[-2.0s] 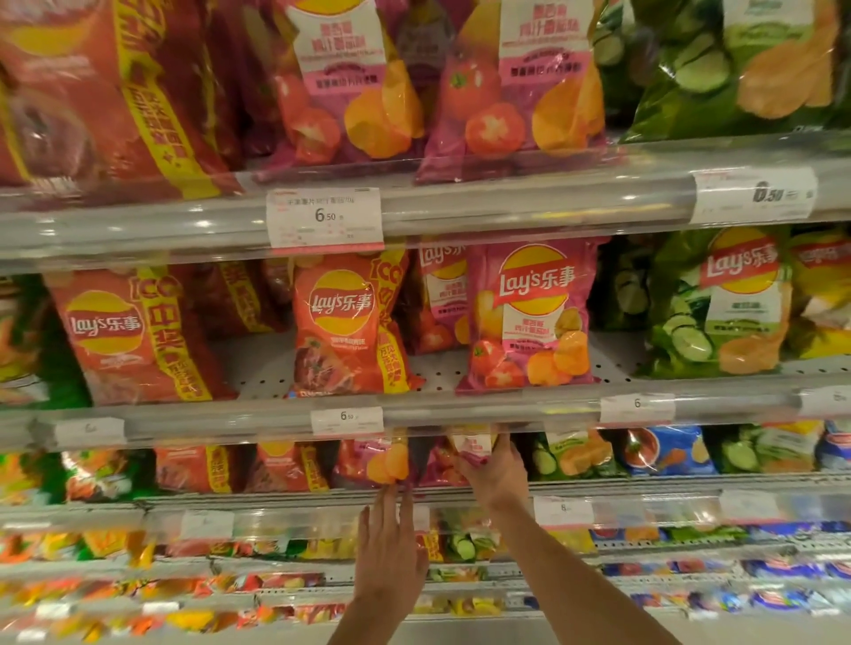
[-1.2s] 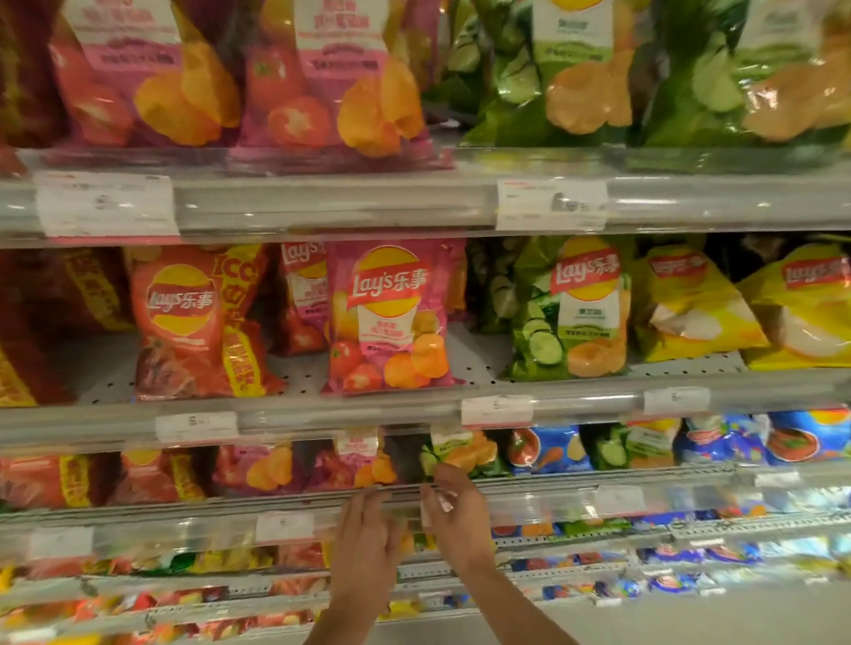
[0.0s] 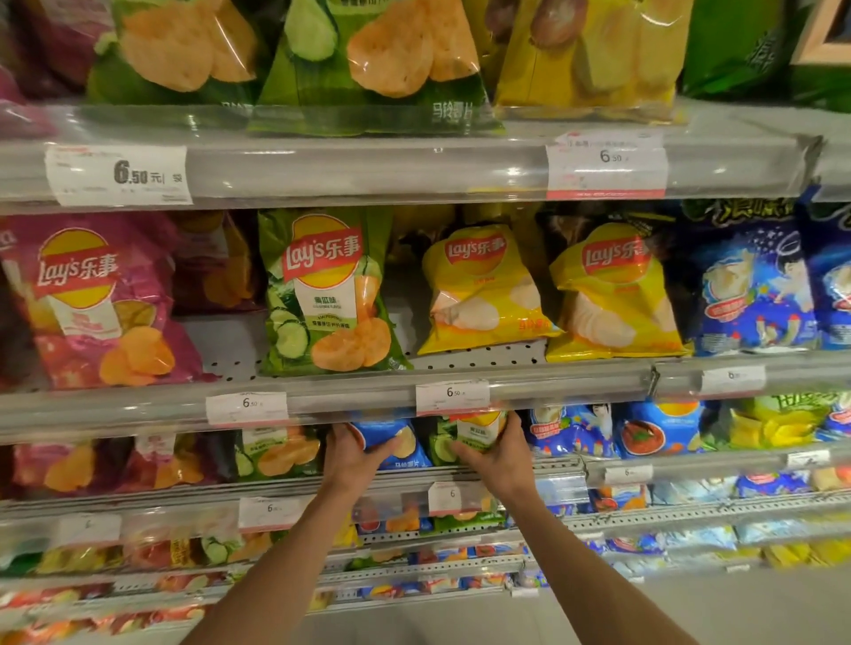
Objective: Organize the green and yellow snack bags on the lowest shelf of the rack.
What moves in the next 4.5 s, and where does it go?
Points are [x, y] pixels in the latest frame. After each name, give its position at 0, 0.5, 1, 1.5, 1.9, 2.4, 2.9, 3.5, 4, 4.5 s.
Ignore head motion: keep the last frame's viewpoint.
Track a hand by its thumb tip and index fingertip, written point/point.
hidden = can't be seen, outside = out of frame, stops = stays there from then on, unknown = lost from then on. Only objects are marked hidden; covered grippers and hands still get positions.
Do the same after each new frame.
green Lay's cucumber chip bag: [465, 438] [463, 437] [459, 437] [510, 449] [570, 465] [565, 472] [451, 473] [373, 443] [361, 443] [364, 449]
blue Lay's chip bag: [388, 444] [390, 442] [376, 444] [397, 442] [464, 433] [477, 431] [487, 439] stops
left hand: [402, 440]/[359, 418] [405, 440]/[370, 447] [386, 436]/[346, 445] [407, 435]/[372, 435] [479, 430]/[440, 409] [500, 450]/[456, 413] [383, 473]/[383, 442] [330, 520]/[319, 466] [338, 514]/[321, 464] [417, 497]/[381, 469]
right hand: [449, 446]/[490, 417] [447, 433]/[493, 410] [443, 430]/[481, 410] [487, 456]/[530, 443] [540, 484]/[583, 469] [537, 497]/[579, 472] [428, 500]/[468, 463] [358, 433]/[395, 420] [342, 451]/[392, 423] [474, 472]/[480, 459]

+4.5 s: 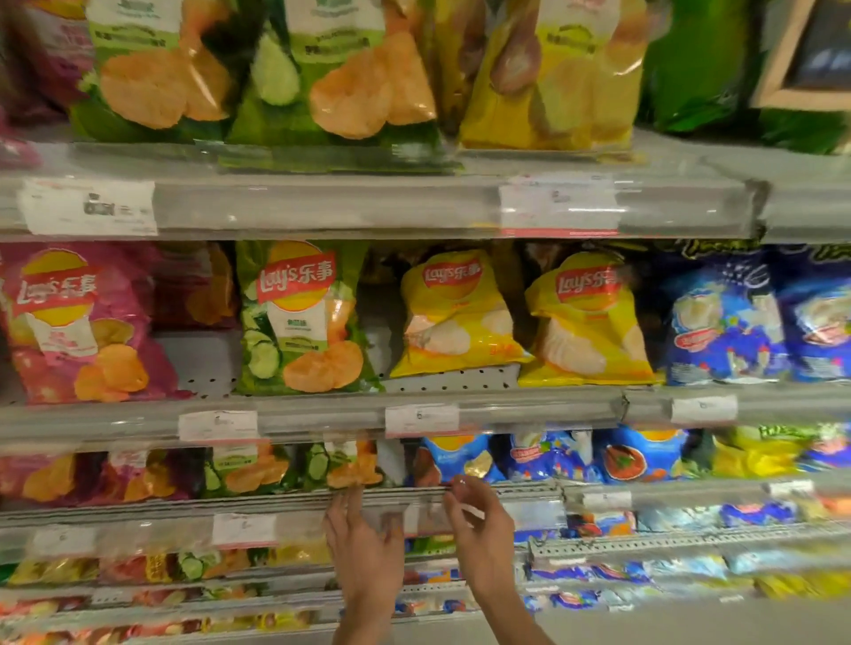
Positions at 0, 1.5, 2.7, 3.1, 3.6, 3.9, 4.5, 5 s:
dark blue Lonely God snack bag: [552, 455] [563, 456] [587, 452] [609, 459] [648, 470] [662, 452] [643, 453] [669, 454]
blue Lay's chip bag with black top: [642, 453] [648, 453] [721, 486] [705, 489] [737, 503] [756, 514] [756, 510] [628, 490]
left hand: [392, 518]/[357, 489] [559, 459]/[533, 437] [579, 445]/[546, 435] [599, 461]/[579, 442] [635, 476]/[619, 445] [651, 448]/[627, 422] [656, 458]/[615, 432] [545, 517]/[534, 489]
right hand: [449, 495]/[455, 482] [631, 461]/[656, 441] [706, 527]/[731, 499] [693, 526]/[715, 499] [721, 547]/[745, 522] [742, 553]/[764, 528] [744, 549]/[767, 519] [625, 521]/[644, 490]

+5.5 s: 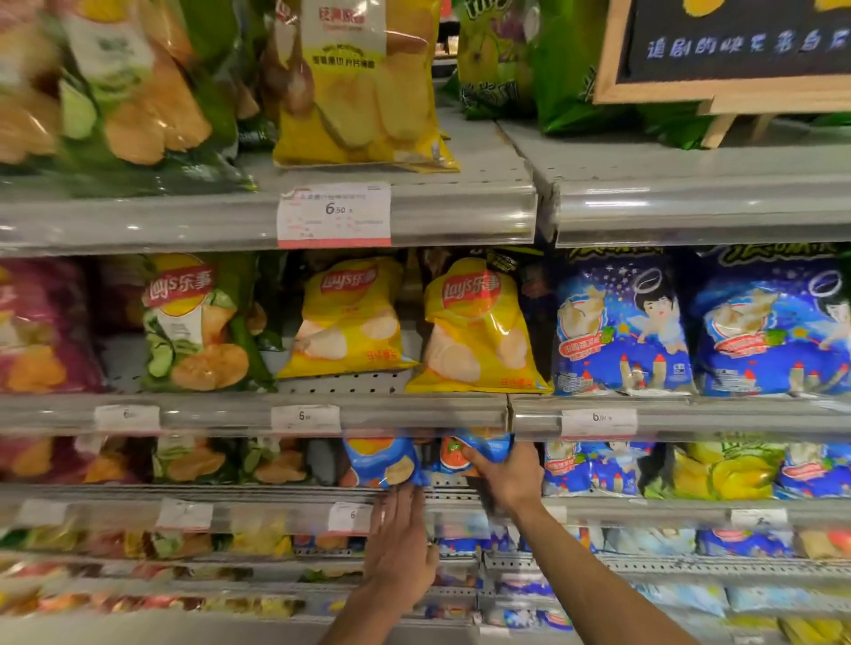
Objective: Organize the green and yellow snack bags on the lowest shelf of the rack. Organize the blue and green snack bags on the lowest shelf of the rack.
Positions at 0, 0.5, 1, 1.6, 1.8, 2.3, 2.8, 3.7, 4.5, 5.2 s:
green-yellow durian potato chip bag: [726, 471] [726, 471] [726, 471] [726, 471] [729, 470] [707, 471] [709, 468] [835, 467] outside outside
dark blue Lonely God snack bag: [815, 471] [815, 471] [815, 471] [815, 471] [826, 469] [791, 474] [823, 475] outside [758, 491] [693, 471]
left hand: [436, 537]/[419, 474] [440, 529]/[414, 475] [523, 526]/[518, 520] [722, 534]/[698, 517] [749, 494]/[707, 471] [730, 468]/[652, 442] [693, 475]/[683, 454] outside/[802, 457] [686, 539]/[675, 507] [658, 535]/[636, 489]
right hand: [463, 449]/[491, 452] [459, 482]/[488, 453] [619, 519]/[625, 503] outside outside [811, 464]/[830, 446] [850, 467]/outside outside [780, 496]/[787, 463] [713, 483]/[720, 438]

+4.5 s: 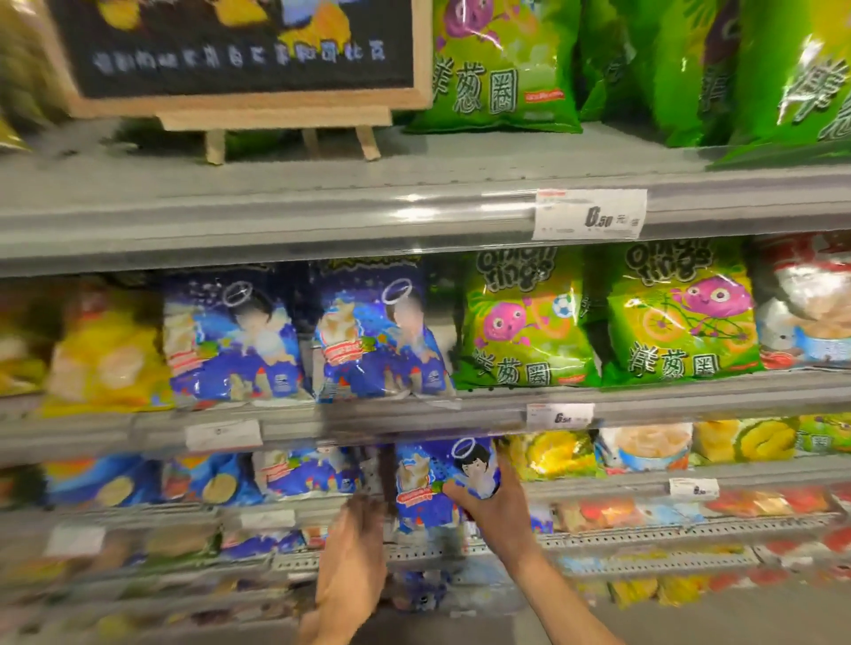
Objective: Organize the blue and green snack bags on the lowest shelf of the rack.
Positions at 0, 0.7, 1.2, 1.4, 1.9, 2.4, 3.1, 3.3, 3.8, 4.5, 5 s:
dark blue Lonely God snack bag: [445, 483] [416, 466] stops
white shrimp flakes bag: [645, 447] [645, 447] [645, 447] [645, 447] [645, 447] [644, 444] [642, 443] [645, 443] [690, 438] [743, 435] [749, 436]
green-yellow durian potato chip bag: [745, 439] [745, 439] [745, 439] [745, 439] [745, 439] [736, 438] [733, 437] [747, 436] outside outside [794, 483]
left hand: [377, 535]/[381, 503] [348, 534]/[344, 489] [423, 513]/[422, 498] [489, 500]/[486, 492] [671, 490]/[653, 481] [669, 454]/[612, 428] [652, 454]/[625, 431] [658, 453]/[622, 433] [709, 441]/[667, 431] [750, 440]/[731, 435] [695, 474]/[680, 458]
right hand: [444, 488]/[472, 454] [422, 477]/[444, 432] [448, 495]/[471, 466] [542, 501]/[550, 489] [777, 489]/[797, 490] [748, 445]/[769, 420] [743, 433]/[749, 412] [757, 432]/[767, 411] outside outside [824, 522]/[812, 477]

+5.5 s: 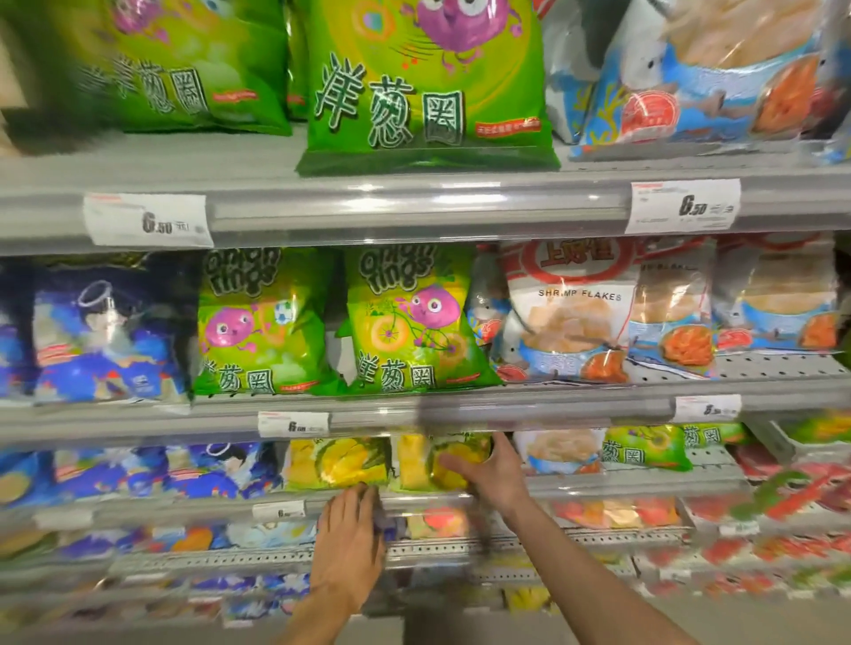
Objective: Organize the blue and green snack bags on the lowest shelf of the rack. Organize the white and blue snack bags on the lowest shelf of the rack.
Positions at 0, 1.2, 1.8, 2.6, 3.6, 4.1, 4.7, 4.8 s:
orange grapefruit potato chip bag: [436, 523] [436, 523] [436, 523] [436, 523] [436, 523] [444, 513] [438, 503] [439, 507]
pale blue corn sticks bag: hidden hidden hidden [520, 517] [520, 517] [509, 513] [502, 501] [501, 502]
left hand: [384, 535]/[373, 484] [421, 541]/[412, 511] [551, 470]/[519, 447] [513, 559]/[499, 554] [454, 555]/[451, 546] [444, 515]/[420, 501] [449, 506]/[422, 503] [451, 509]/[424, 522]
right hand: [438, 459]/[469, 434] [478, 488]/[488, 458] [662, 467]/[662, 458] [635, 551]/[638, 551] [551, 552]/[559, 538] [515, 513]/[532, 504] [493, 501]/[513, 489] [492, 500]/[516, 491]

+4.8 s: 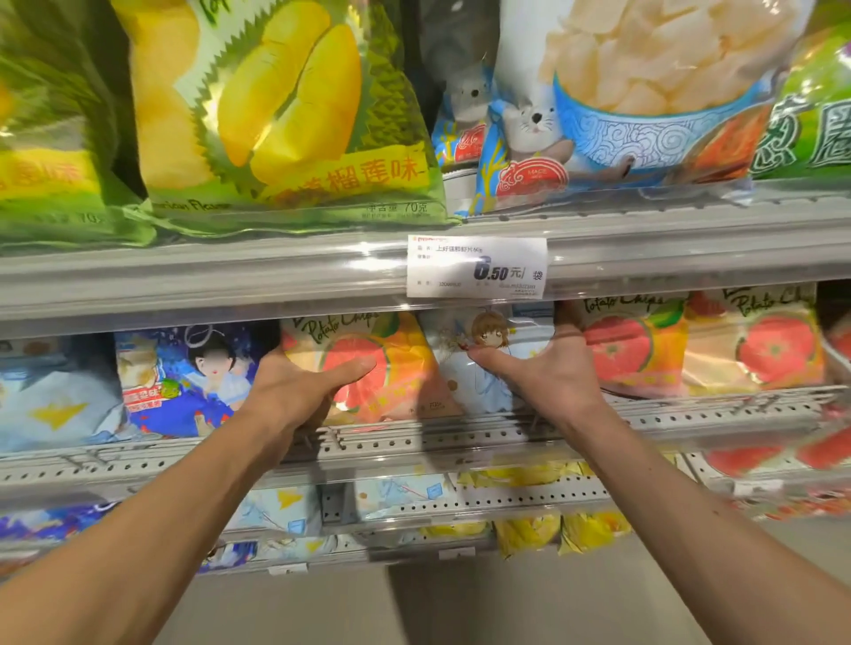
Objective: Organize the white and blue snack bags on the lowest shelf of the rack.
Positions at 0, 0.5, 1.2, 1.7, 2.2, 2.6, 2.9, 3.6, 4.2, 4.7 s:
orange grapefruit potato chip bag: [363, 367] [410, 370] [479, 374] [543, 378] stops
pale blue corn sticks bag: [487, 358] [632, 374] [647, 423] [409, 418] [325, 382] [335, 384] [330, 386] [304, 378] stops
pale blue corn sticks bag: [56, 392] [56, 392] [56, 392] [56, 392] [56, 392] [56, 392] [56, 392] [56, 392] [57, 415] [48, 412]
dark blue Lonely God snack bag: [190, 379] [190, 379] [190, 379] [190, 379] [190, 379] [190, 379] [190, 379] [190, 379] [169, 400] [121, 399]
left hand: [379, 359]/[326, 389] [414, 350]/[374, 340] [505, 352]/[464, 342] [271, 453]/[286, 437] [200, 530]/[191, 435] [206, 523]/[188, 428] [203, 522]/[187, 422] [99, 508]/[102, 422] outside outside
right hand: [467, 347]/[514, 343] [609, 367]/[669, 339] [646, 479]/[669, 416] [386, 437]/[451, 382] [318, 348]/[374, 346] [332, 370]/[375, 379] [332, 371]/[393, 384] [319, 406]/[369, 380] [141, 386]/[227, 365] [103, 364]/[184, 400]

